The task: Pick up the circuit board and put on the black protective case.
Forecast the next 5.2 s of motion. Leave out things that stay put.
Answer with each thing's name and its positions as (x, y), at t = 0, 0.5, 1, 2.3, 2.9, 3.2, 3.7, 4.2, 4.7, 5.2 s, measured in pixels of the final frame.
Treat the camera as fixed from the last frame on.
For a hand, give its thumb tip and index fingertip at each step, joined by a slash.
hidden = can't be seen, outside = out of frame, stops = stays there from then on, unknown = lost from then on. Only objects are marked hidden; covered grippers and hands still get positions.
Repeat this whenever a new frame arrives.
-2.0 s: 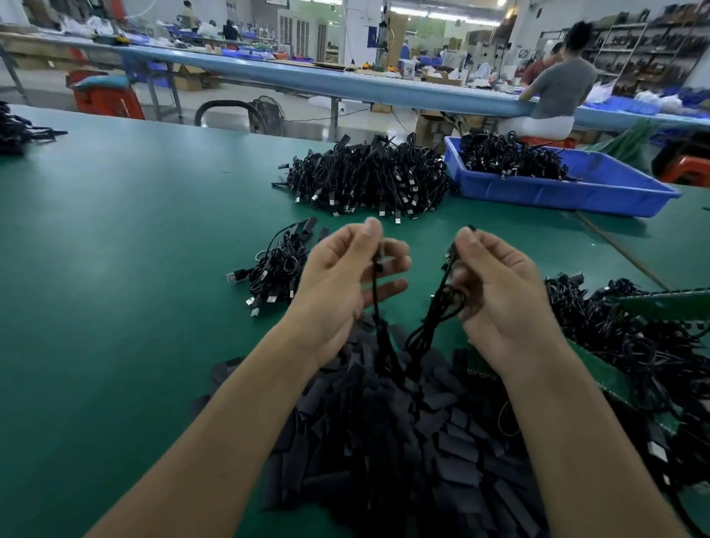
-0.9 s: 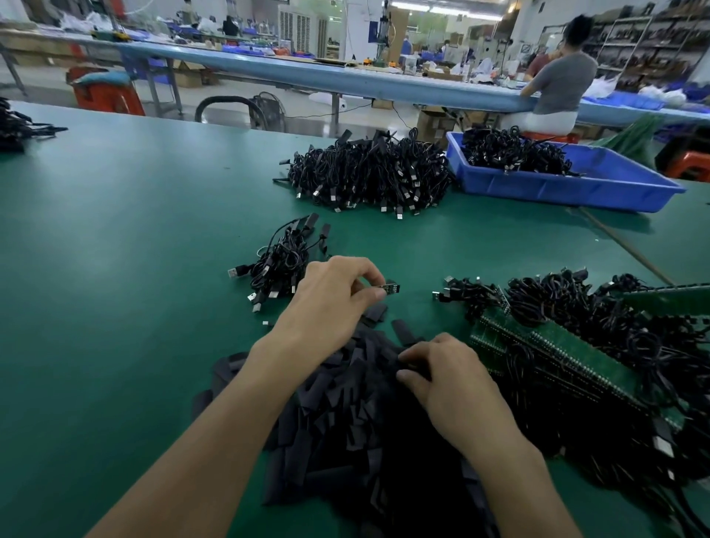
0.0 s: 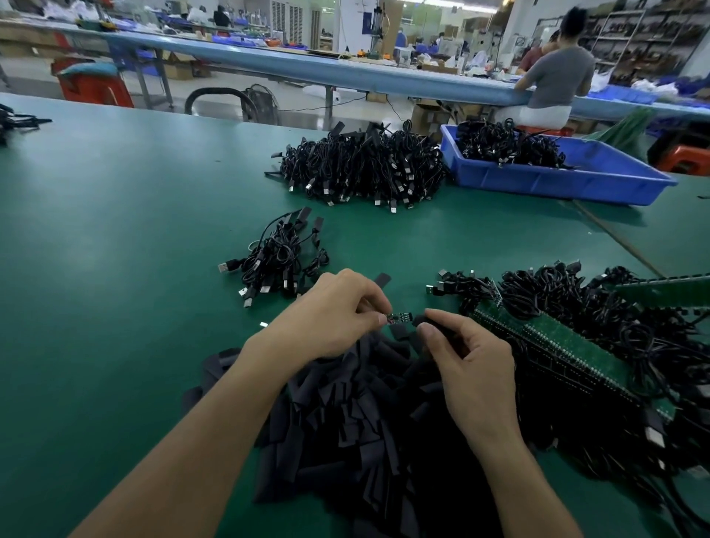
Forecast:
black USB cable with small circuit board: (396, 318) (405, 319) (406, 318) (403, 318) (407, 322) (409, 321) (423, 312) (424, 318) (415, 332) (318, 225)
black protective sleeve: (426, 322) (434, 324) (431, 323) (428, 327) (428, 327) (429, 324) (442, 304) (444, 304) (477, 298) hidden
left hand: (384, 314)/(390, 310) (392, 313)/(400, 316) (393, 315)/(403, 316) (402, 310)/(392, 330) (408, 312)/(401, 332) (406, 315)/(403, 332) (416, 310)/(419, 325) (421, 316)/(418, 334) (404, 347)/(409, 335) (324, 224)/(314, 208)
right hand: (420, 323)/(423, 310) (430, 322)/(428, 315) (425, 321)/(428, 307) (419, 327)/(418, 312) (420, 324)/(418, 312) (422, 322)/(426, 303) (441, 312)/(463, 291) (433, 312)/(463, 283) (469, 299)/(496, 282) (471, 307)/(484, 271)

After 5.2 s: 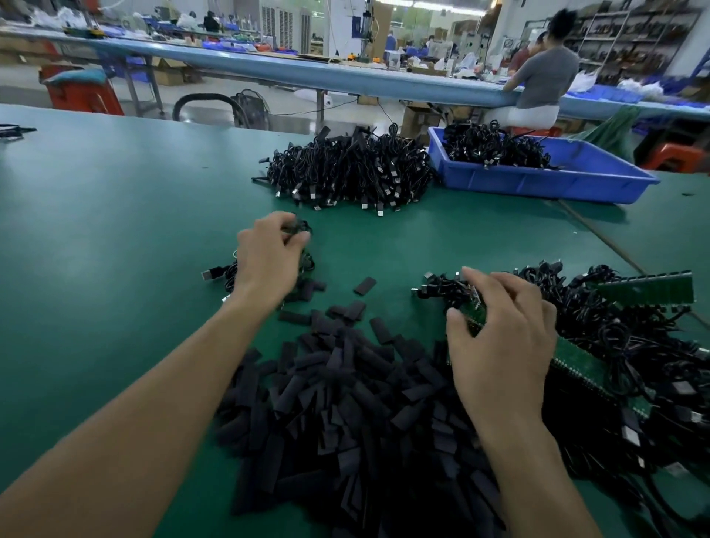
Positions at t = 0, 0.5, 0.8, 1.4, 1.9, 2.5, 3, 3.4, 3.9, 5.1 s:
black USB cable with small circuit board: (453, 289) (449, 286) (381, 270) (371, 287) (353, 261) (365, 297) (378, 302) (387, 302) (389, 305) (381, 322)
black protective sleeve: hidden hidden hidden hidden hidden (412, 318) (425, 315) (428, 313) (432, 316) (412, 329)
left hand: (306, 230)/(296, 214) (305, 247)/(305, 231) (390, 244)/(391, 203) (376, 282)/(374, 269) (337, 260)/(342, 282) (359, 285)/(356, 314) (368, 292)/(370, 320) (374, 290)/(377, 322) (379, 295)/(378, 327) (383, 317)/(372, 337)
right hand: (452, 310)/(463, 274) (470, 280)/(458, 268) (424, 255)/(396, 253) (396, 266)/(407, 258) (358, 353)/(366, 336) (410, 319)/(409, 308) (415, 312)/(419, 298) (422, 310)/(421, 304) (420, 313)/(427, 292) (399, 326)/(398, 315)

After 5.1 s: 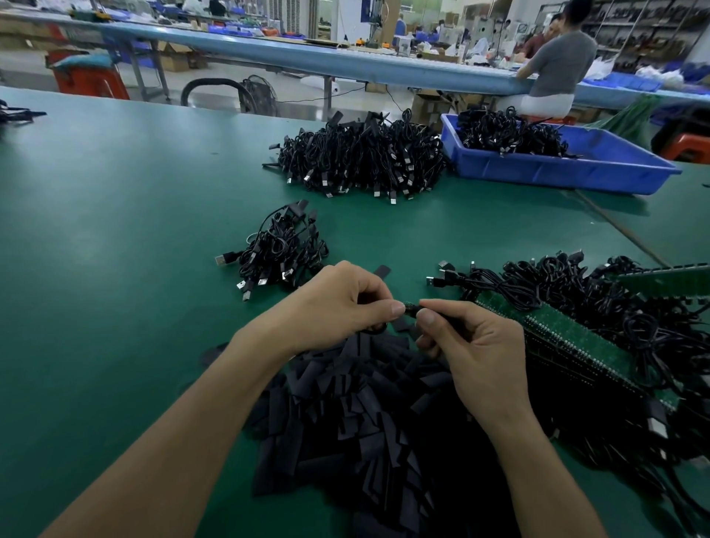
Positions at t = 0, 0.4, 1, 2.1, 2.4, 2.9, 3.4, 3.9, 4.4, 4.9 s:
black USB cable with small circuit board: (404, 308) (403, 314) (408, 312) (415, 317) (367, 247) (302, 239) hidden hidden hidden hidden
black protective sleeve: (433, 316) (432, 319) (437, 299) (465, 290) (395, 216) hidden hidden hidden hidden hidden
bunch of black cables on a green circuit board strip: hidden hidden hidden hidden hidden (557, 275) (567, 274) (510, 228) (536, 175) (450, 270)
left hand: (402, 304)/(390, 324) (399, 308)/(392, 328) (407, 307)/(406, 327) (411, 337)/(413, 306) (367, 261)/(351, 252) (304, 245)/(299, 230) (343, 268)/(348, 268) (427, 277)/(417, 268) (438, 333)/(428, 303) (423, 308)/(419, 305)
right hand: (419, 313)/(419, 302) (418, 316)/(416, 303) (441, 298)/(459, 282) (454, 292)/(482, 278) (445, 292)/(458, 265) (507, 324)/(513, 281) (565, 279)/(558, 300) (534, 165)/(537, 181) (569, 118)/(573, 116) (446, 252)/(446, 251)

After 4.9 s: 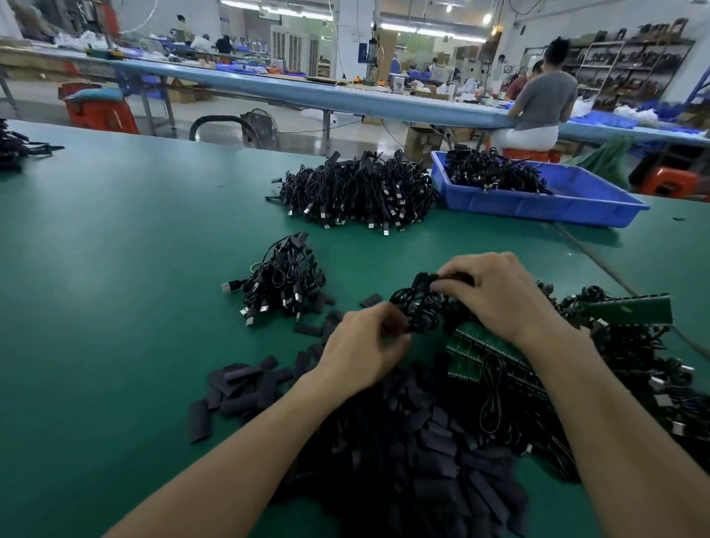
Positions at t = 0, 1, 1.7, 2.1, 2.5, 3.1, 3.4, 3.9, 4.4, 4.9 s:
bunch of black cables on a green circuit board strip: (433, 300) (426, 311) (436, 281) (434, 289) (427, 302) (432, 305) (428, 301) (444, 297) (406, 317) (414, 354)
black USB cable with small circuit board: hidden (403, 301) (369, 261) (386, 272) (392, 306) (376, 291) (400, 284) (361, 267) (352, 211) (379, 255)
left hand: (410, 334)/(407, 331) (409, 284)/(410, 294) (322, 231)/(325, 233) (364, 248)/(363, 244) (389, 274)/(385, 265) (354, 238)/(367, 253) (411, 263)/(406, 295) (293, 201)/(322, 230) (348, 212)/(353, 237) (373, 250)/(373, 257)
right hand: (429, 284)/(429, 283) (420, 294)/(417, 295) (451, 236)/(456, 246) (444, 247)/(448, 255) (422, 266)/(427, 271) (420, 281)/(423, 283) (423, 269)/(420, 268) (468, 253)/(459, 242) (392, 323)/(386, 279) (347, 356)/(348, 339)

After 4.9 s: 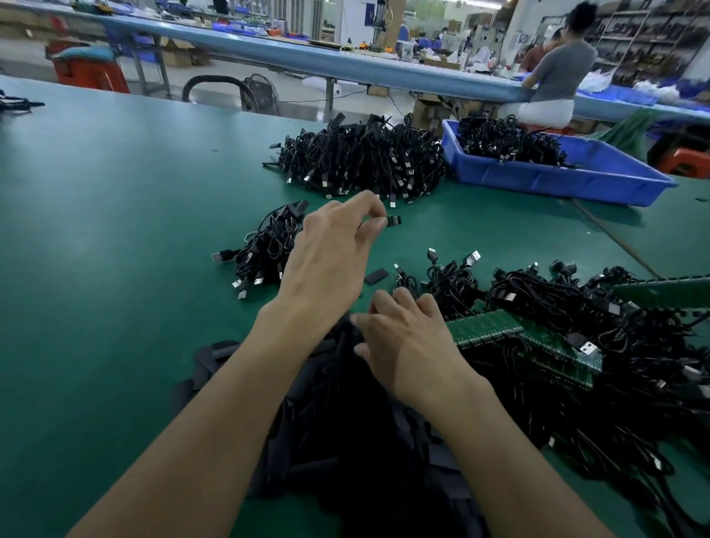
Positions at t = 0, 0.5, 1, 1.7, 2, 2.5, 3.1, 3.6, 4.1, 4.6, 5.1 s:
black USB cable with small circuit board: (389, 222) (377, 248) (404, 283) (416, 292) (417, 291) (421, 293) (425, 296) (416, 308) (419, 303) (416, 306) (415, 311)
black protective sleeve: hidden (382, 324) (436, 291) (444, 300) (444, 298) (448, 298) (449, 299) (433, 314) (438, 306) (436, 309) (434, 312)
left hand: (383, 216)/(383, 224) (358, 245)/(368, 234) (393, 278)/(404, 274) (400, 290)/(407, 289) (403, 290)/(409, 288) (405, 292)/(412, 290) (410, 297)/(418, 295) (410, 308)/(417, 305) (421, 301)/(405, 317) (413, 307)/(407, 318) (413, 311)/(405, 323)
right hand: (350, 335)/(351, 317) (360, 323)/(370, 319) (445, 295)/(445, 279) (449, 301)/(446, 294) (443, 304)/(446, 290) (450, 300)/(450, 293) (446, 304)/(451, 291) (424, 319)/(428, 300) (436, 311)/(440, 298) (433, 314)/(436, 300) (429, 317)/(429, 301)

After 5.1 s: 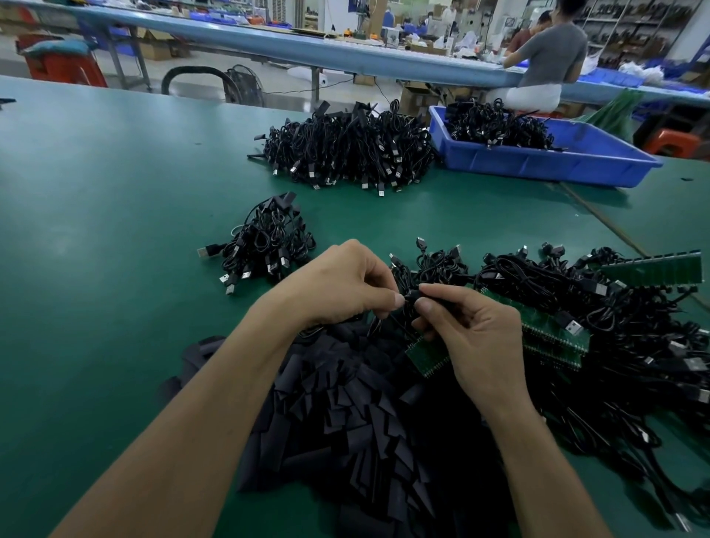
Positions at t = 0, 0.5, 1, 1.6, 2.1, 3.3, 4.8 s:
bunch of black cables on a green circuit board strip: (418, 328) (418, 328) (418, 328) (418, 328) (418, 328) (428, 277) (441, 252)
black USB cable with small circuit board: (405, 298) (412, 300) (422, 297) (418, 309) (331, 211) hidden hidden
black protective sleeve: (424, 298) (438, 288) (443, 280) (476, 274) (331, 168) hidden hidden
black USB cable with small circuit board: hidden hidden hidden hidden hidden (385, 287) (339, 233)
left hand: (403, 298)/(396, 311) (410, 299)/(405, 315) (423, 295)/(417, 313) (411, 340)/(411, 318) (341, 217)/(329, 231) (401, 270)/(394, 269) (240, 160)/(245, 164)
right hand: (419, 304)/(418, 287) (436, 287)/(458, 268) (444, 285)/(464, 262) (458, 277)/(487, 253) (426, 333)/(395, 294) (404, 263)/(402, 268) (449, 226)/(451, 230)

